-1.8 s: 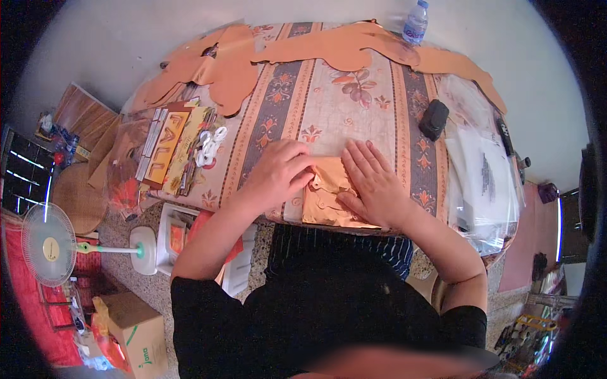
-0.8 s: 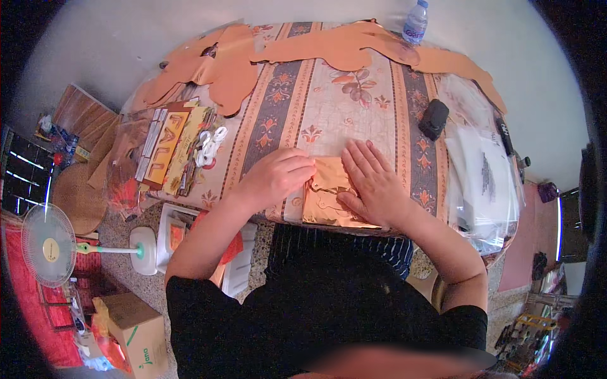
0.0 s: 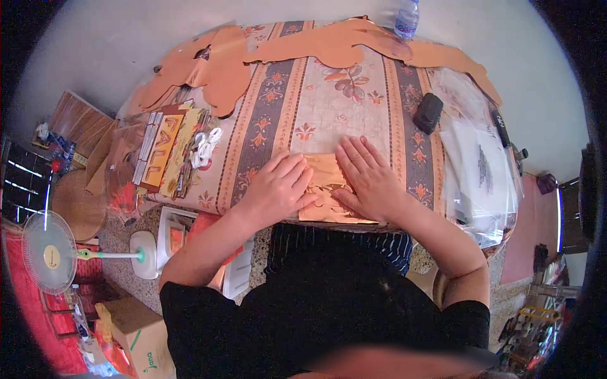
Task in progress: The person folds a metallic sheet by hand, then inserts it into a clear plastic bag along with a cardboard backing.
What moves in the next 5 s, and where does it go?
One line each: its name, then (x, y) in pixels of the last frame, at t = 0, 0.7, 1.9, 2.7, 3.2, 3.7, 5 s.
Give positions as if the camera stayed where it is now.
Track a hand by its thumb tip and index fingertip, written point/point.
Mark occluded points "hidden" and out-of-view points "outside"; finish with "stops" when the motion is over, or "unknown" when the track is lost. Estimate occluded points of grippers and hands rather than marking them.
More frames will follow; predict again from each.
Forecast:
folded gold metallic sheet: (328, 189) (329, 160) (336, 160) (340, 157) (336, 159) (338, 177) (338, 117)
left hand: (310, 197)/(308, 170) (312, 161)/(311, 145) (318, 176)/(316, 133) (312, 176)/(314, 132) (312, 174)/(314, 132) (310, 213)/(312, 160) (315, 136)/(323, 142)
right hand: (336, 191)/(342, 147) (338, 161)/(345, 121) (347, 143)/(349, 114) (374, 140)/(372, 121) (353, 162)/(353, 128) (362, 183)/(355, 147) (351, 130)/(348, 140)

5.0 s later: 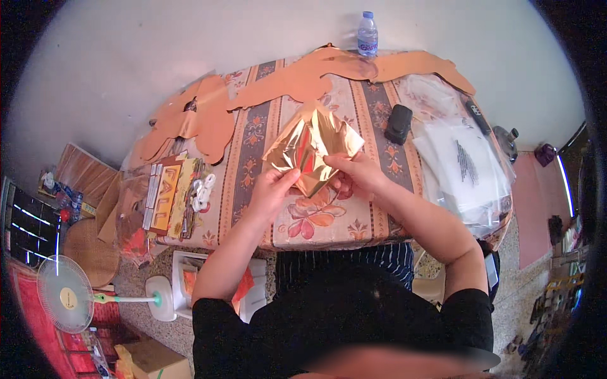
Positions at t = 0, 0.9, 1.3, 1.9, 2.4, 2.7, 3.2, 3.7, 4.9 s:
folded gold metallic sheet: (313, 148) (325, 139) (321, 139) (319, 144) (323, 146) (325, 147) (327, 148) (327, 147) (373, 133)
cardboard backing card with FALL print: (167, 197) (167, 197) (169, 196) (167, 193) (158, 193) (154, 191) (151, 190) (113, 170) (281, 168)
left hand: (296, 169)/(304, 173) (221, 187)/(212, 173) (198, 188)/(183, 179) (200, 198)/(191, 195) (192, 196)/(186, 197) (194, 187)/(189, 189) (191, 187)/(183, 190) (133, 187)/(129, 186) (214, 171)/(213, 171)
right hand: (326, 158)/(326, 167) (338, 153)/(337, 154) (334, 149)/(334, 155) (333, 160)/(337, 165) (339, 160)/(340, 169) (343, 159)/(344, 167) (344, 159)/(344, 167) (344, 160)/(344, 167) (389, 149)/(387, 155)

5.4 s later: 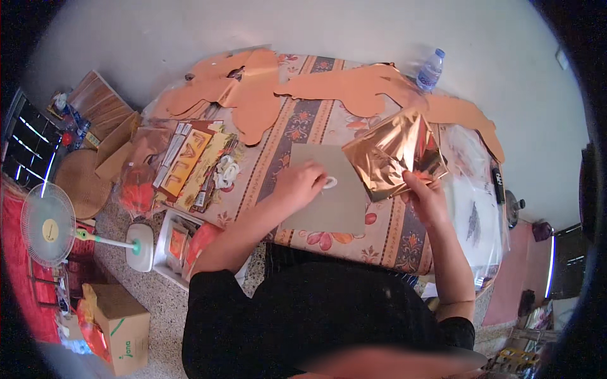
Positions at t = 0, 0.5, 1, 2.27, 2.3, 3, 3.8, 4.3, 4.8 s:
folded gold metallic sheet: (395, 154) (353, 180) (355, 190) (357, 191) (357, 191) stops
left hand: (322, 179)/(319, 174) (311, 201)/(312, 180) (317, 200)/(319, 179) (343, 214)/(347, 178) (343, 215)/(346, 178) (359, 162)/(357, 158) (352, 155)/(351, 150) (369, 167)/(369, 159) (368, 165)/(367, 159)
right hand: (407, 172)/(405, 179) (371, 182)/(372, 188) (368, 189)/(378, 194) (370, 220)/(378, 173) stops

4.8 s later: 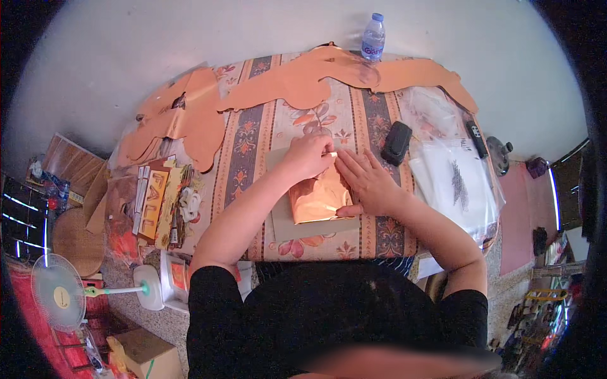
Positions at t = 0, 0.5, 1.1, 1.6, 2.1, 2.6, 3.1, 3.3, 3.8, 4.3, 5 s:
folded gold metallic sheet: (320, 189) (320, 191) (325, 190) (319, 189) (318, 190) (326, 186) (353, 182) (354, 181) (349, 195) (343, 166) (351, 182)
cardboard backing card with FALL print: (315, 192) (315, 192) (315, 192) (313, 191) (312, 192) (318, 188) (349, 181) (350, 182) (347, 186) (338, 169) (345, 183)
clear plastic bag with warning print: (454, 185) (454, 185) (454, 185) (454, 185) (454, 185) (454, 185) (454, 185) (454, 185) (454, 185) (454, 188) (361, 135)
left hand: (328, 156)/(326, 150) (330, 149)/(327, 149) (315, 181)/(315, 159) (293, 225)/(291, 169) (309, 226)/(308, 180) (317, 221)/(316, 178) (345, 214)/(346, 169) (344, 209)/(339, 159) (371, 170)/(377, 160) (431, 189)/(428, 186) (315, 138)/(315, 130)

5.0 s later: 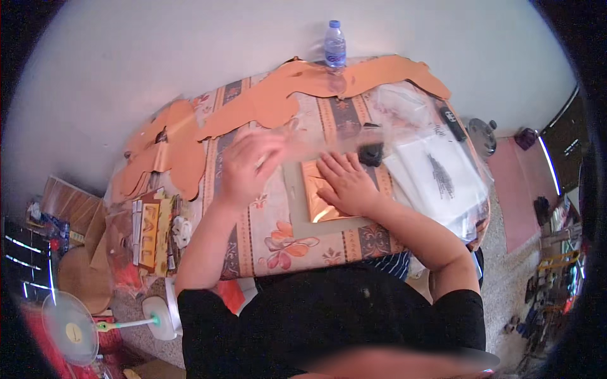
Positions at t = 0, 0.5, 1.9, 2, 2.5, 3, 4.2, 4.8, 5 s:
folded gold metallic sheet: (330, 189) (333, 189) (334, 186) (332, 187) (323, 190) (315, 193) hidden (314, 193) (314, 193)
cardboard backing card with FALL print: (325, 191) (328, 190) (328, 188) (327, 189) (318, 191) (309, 194) hidden (309, 195) (309, 195)
clear plastic bag with warning print: (324, 144) (248, 208) (238, 207) (238, 207) (228, 208) (230, 209) stops
left hand: (282, 155)/(280, 148) (228, 233)/(226, 225) (296, 182)/(295, 179) (294, 185)/(293, 183) (262, 197)/(252, 193) (256, 196)/(250, 193) (270, 217)/(270, 209) (273, 235)/(270, 230) (275, 235)/(272, 229)

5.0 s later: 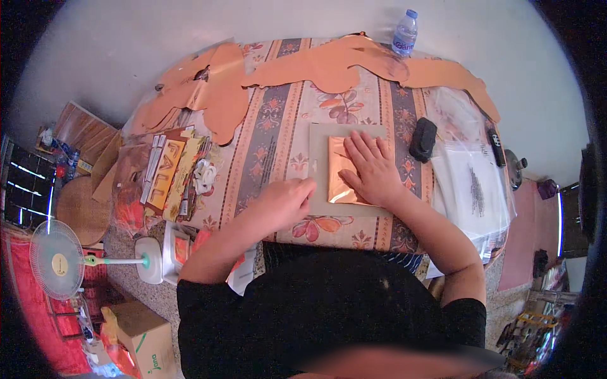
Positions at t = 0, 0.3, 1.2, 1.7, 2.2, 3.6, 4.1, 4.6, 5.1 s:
clear plastic bag with warning print: (269, 164) (273, 164) (283, 167) (282, 169) (285, 169) (311, 171) (332, 170) stops
left hand: (305, 203)/(304, 195) (310, 204)/(310, 193) (325, 205)/(324, 196) (321, 181)/(317, 154) (323, 179)/(319, 168) (324, 180)/(317, 159) unknown

